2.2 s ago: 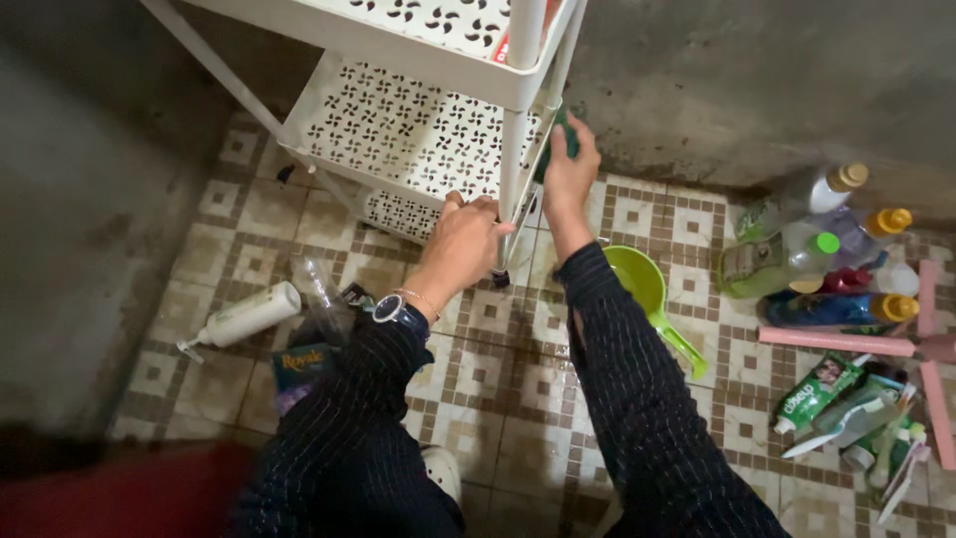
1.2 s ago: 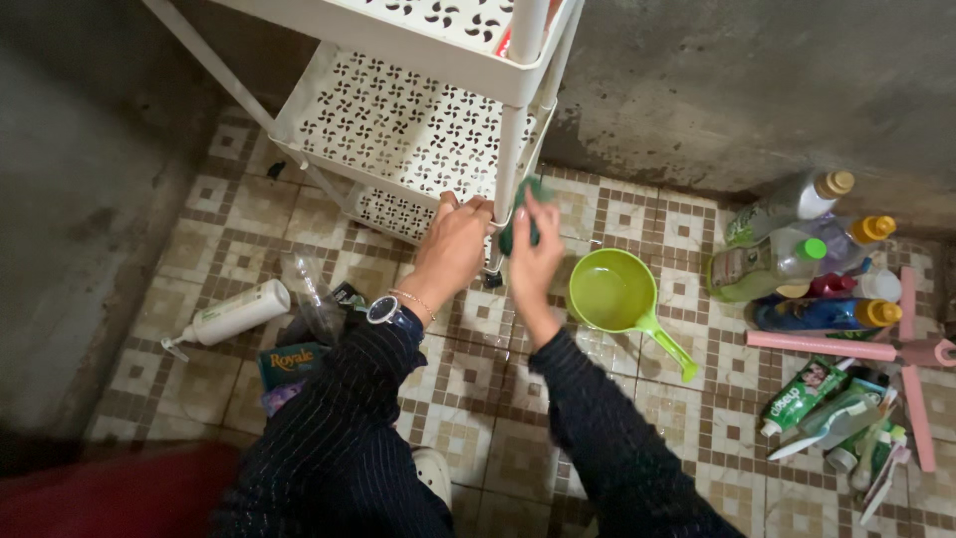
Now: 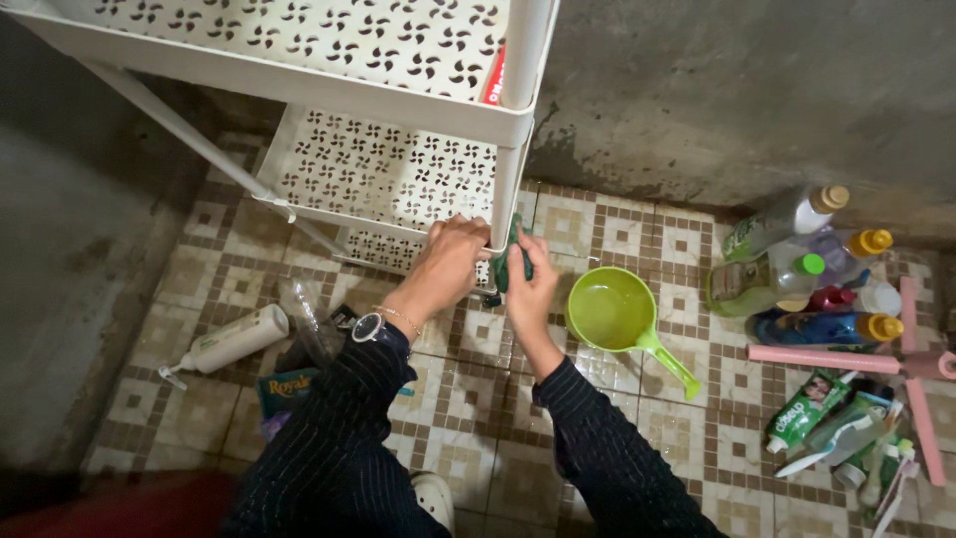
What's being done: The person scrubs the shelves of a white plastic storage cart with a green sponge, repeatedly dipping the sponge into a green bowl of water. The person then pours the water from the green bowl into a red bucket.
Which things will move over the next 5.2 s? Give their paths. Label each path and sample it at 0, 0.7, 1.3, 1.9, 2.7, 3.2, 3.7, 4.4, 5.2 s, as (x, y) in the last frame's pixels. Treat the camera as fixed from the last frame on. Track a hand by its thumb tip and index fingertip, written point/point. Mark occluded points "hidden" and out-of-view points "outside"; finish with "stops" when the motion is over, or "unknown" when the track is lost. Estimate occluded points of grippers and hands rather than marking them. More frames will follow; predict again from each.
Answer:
white plastic storage cart: (396, 149) (394, 151) (398, 151) (394, 156) (417, 166) (435, 166) (440, 164) stops
green sponge: (509, 257) (523, 207) (533, 167) (522, 220) (550, 229) (587, 205) (601, 306) (513, 210) (581, 175)
left hand: (463, 256)/(489, 236) (465, 260)/(487, 243) (479, 258)/(492, 241) (465, 259)/(492, 236) (517, 238)/(539, 206) (445, 261)/(445, 231) (415, 258)/(445, 224) (433, 260)/(455, 228) (426, 256)/(459, 229)
right hand: (514, 245)/(515, 226) (525, 197)/(527, 178) (536, 148)/(537, 134) (518, 216)/(520, 200) (535, 226)/(551, 218) (587, 201)/(610, 184) (597, 302)/(606, 291) (514, 212)/(530, 187) (583, 165)/(603, 140)

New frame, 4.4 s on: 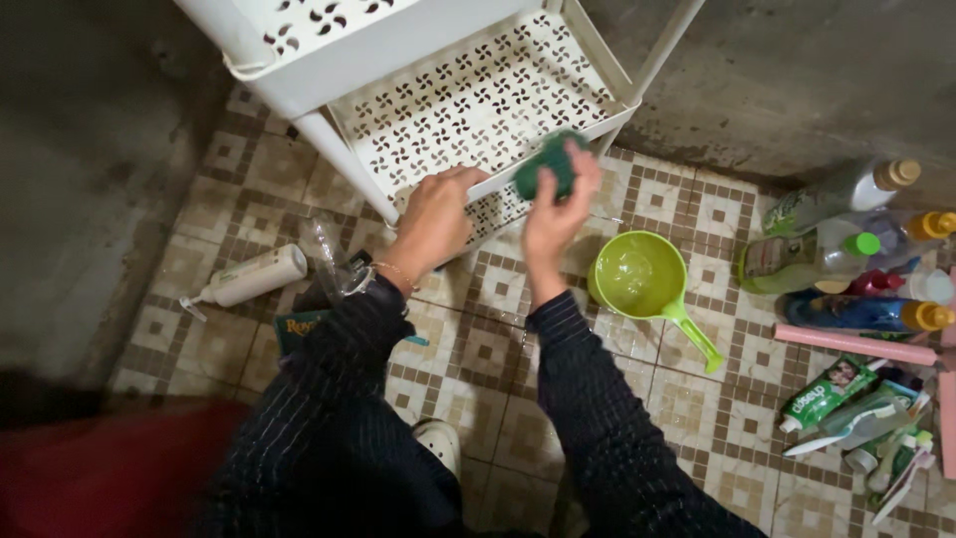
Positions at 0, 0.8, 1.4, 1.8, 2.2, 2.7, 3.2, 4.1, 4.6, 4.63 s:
green sponge: (548, 166) (621, 132) (609, 135) (575, 154) (564, 165) (596, 137) (613, 122) (528, 189) (559, 175) (557, 174)
left hand: (461, 214)/(486, 182) (455, 209)/(491, 183) (453, 216)/(492, 187) (456, 210)/(491, 186) (460, 213)/(493, 185) (460, 211)/(492, 184) (459, 211)/(491, 184) (457, 219)/(493, 181) (417, 261)/(410, 261) (412, 253)/(401, 248)
right hand: (548, 168)/(569, 141) (625, 121)/(650, 95) (614, 133)/(639, 101) (579, 154)/(610, 123) (554, 176)/(588, 139) (600, 139)/(631, 96) (609, 132)/(637, 81) (514, 200)/(549, 159) (574, 170)/(584, 144) (572, 168)/(583, 142)

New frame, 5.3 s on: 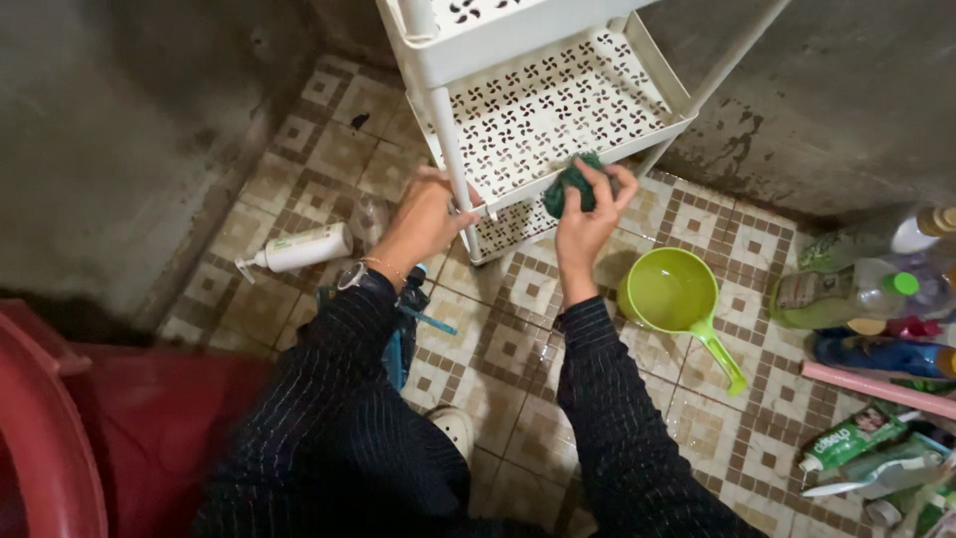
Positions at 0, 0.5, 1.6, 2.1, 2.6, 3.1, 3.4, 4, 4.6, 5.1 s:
green sponge: (575, 184) (568, 181) (523, 209) (521, 211) (530, 204) (517, 206) (535, 197) (609, 198) (558, 198) (544, 205)
right hand: (565, 187)/(567, 170) (562, 184)/(563, 170) (525, 224)/(524, 213) (523, 220)/(519, 212) (539, 215)/(540, 203) (497, 218)/(499, 192) (510, 204)/(505, 191) (615, 190)/(640, 183) (556, 202)/(567, 190) (548, 215)/(548, 199)

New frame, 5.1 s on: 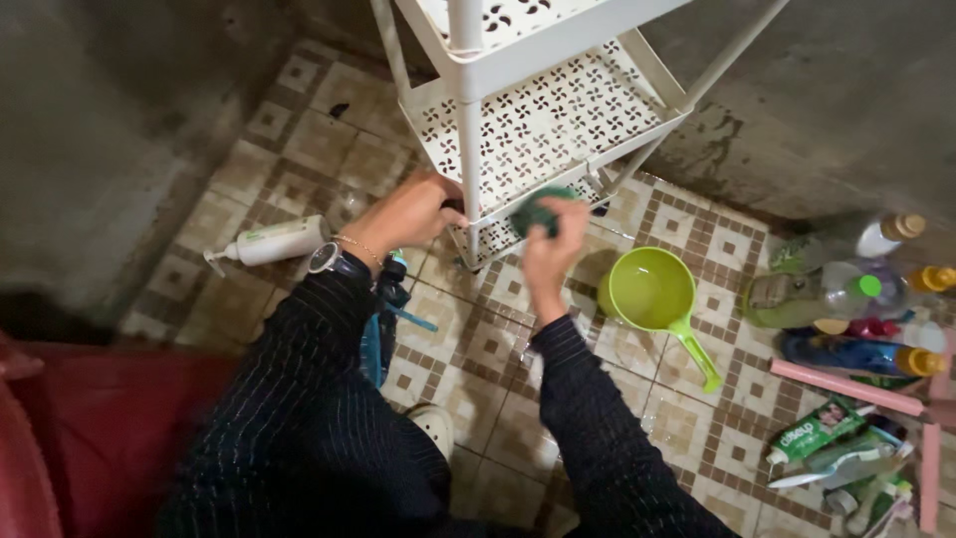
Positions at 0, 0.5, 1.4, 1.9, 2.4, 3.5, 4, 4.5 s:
white plastic storage cart: (544, 117) (527, 114) (484, 101) (472, 107) (492, 104) (530, 59) (547, 59) (574, 91)
green sponge: (539, 211) (516, 224) (537, 199) (529, 211) (556, 223) (678, 263) (637, 285) (646, 286)
left hand: (465, 219)/(475, 206) (469, 228)/(468, 215) (499, 210)/(503, 206) (394, 182)/(370, 177) (416, 171)/(405, 162) (638, 147)/(605, 157) (616, 154)/(595, 126) (590, 176)/(591, 148)
right hand: (544, 221)/(544, 205) (511, 225)/(524, 216) (504, 218)/(542, 174) (497, 215)/(537, 189) (534, 208)/(555, 209) (661, 247)/(670, 239) (618, 296)/(622, 269) (637, 281)/(666, 270)

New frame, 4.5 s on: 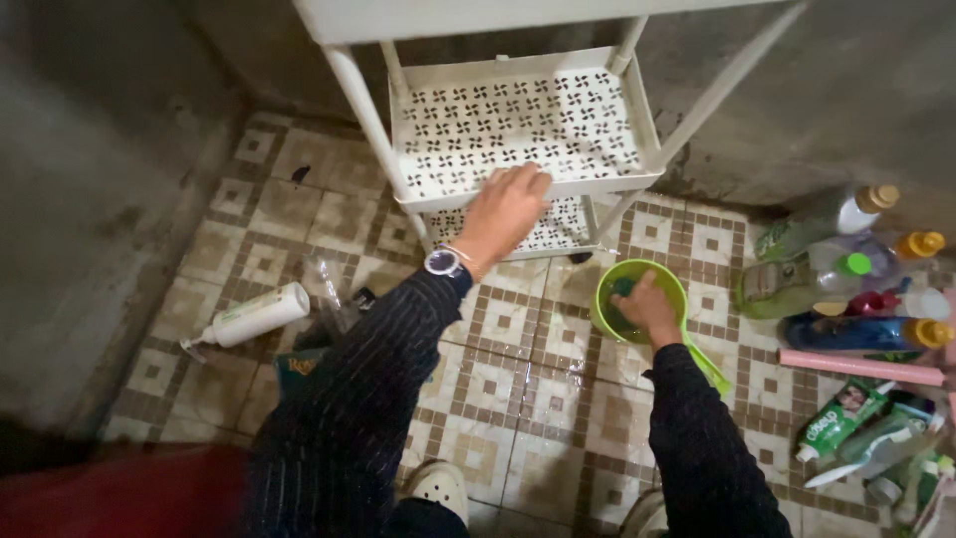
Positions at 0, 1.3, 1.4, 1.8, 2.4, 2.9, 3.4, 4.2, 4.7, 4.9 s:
white plastic storage cart: (520, 127) (512, 112) (516, 112) (523, 117) (514, 108) (515, 111) (528, 116) (516, 111) (519, 108) (522, 105)
green sponge: (624, 299) (459, 124) (428, 147) (433, 164) (405, 126) (415, 176) (411, 122) (434, 181) (426, 172) (437, 177)
left hand: (548, 207)/(545, 179) (417, 185)/(381, 136) (417, 192)/(381, 138) (425, 196)/(390, 145) (418, 199)/(414, 202) (415, 193)/(403, 172) (434, 210)/(415, 168) (430, 208)/(412, 157) (436, 206)/(419, 157) (435, 203)/(421, 158)
right hand: (614, 296)/(642, 280) (447, 151)/(441, 123) (426, 185)/(406, 154) (440, 199)/(415, 177) (395, 84)/(396, 74) (418, 190)/(397, 176) (411, 116)/(409, 94) (455, 195)/(424, 191) (439, 202)/(419, 193) (436, 194)/(423, 179)

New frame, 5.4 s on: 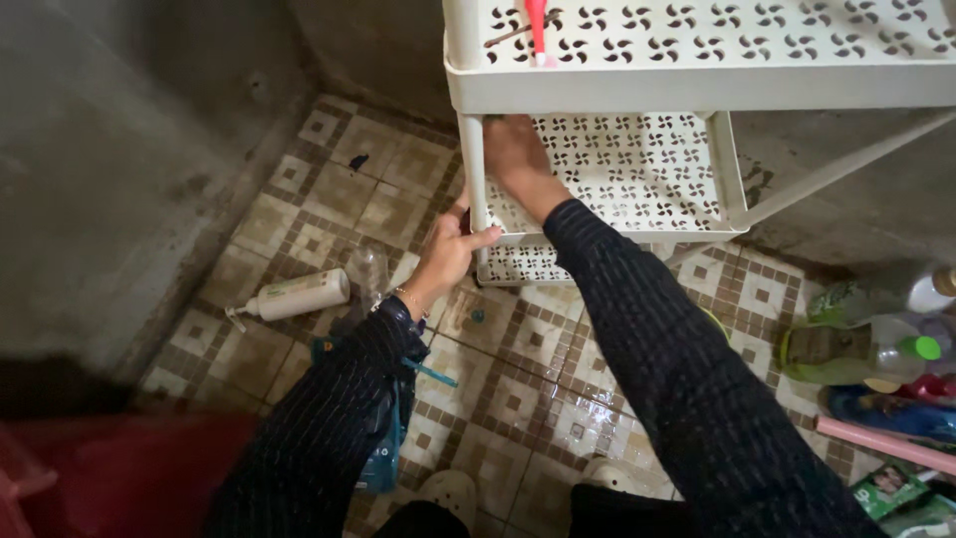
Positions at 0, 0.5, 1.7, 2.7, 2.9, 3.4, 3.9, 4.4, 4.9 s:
green sponge: (506, 201) (504, 195) hidden hidden hidden (490, 121) (490, 122) hidden hidden
left hand: (501, 230)/(484, 176) (504, 234)/(497, 187) (485, 195)/(494, 168) (495, 194)/(494, 188) (493, 195)/(486, 157) (493, 185)/(481, 136) (495, 193)/(480, 144) (494, 193)/(488, 150) (489, 197)/(483, 179)
right hand: (481, 136)/(483, 125) (494, 201)/(486, 184) (492, 137)/(491, 113) (490, 113)/(492, 91) (498, 114)/(492, 93) (510, 125)/(506, 101) (505, 123)/(505, 94) (492, 122)/(493, 105) (513, 118)/(519, 109)

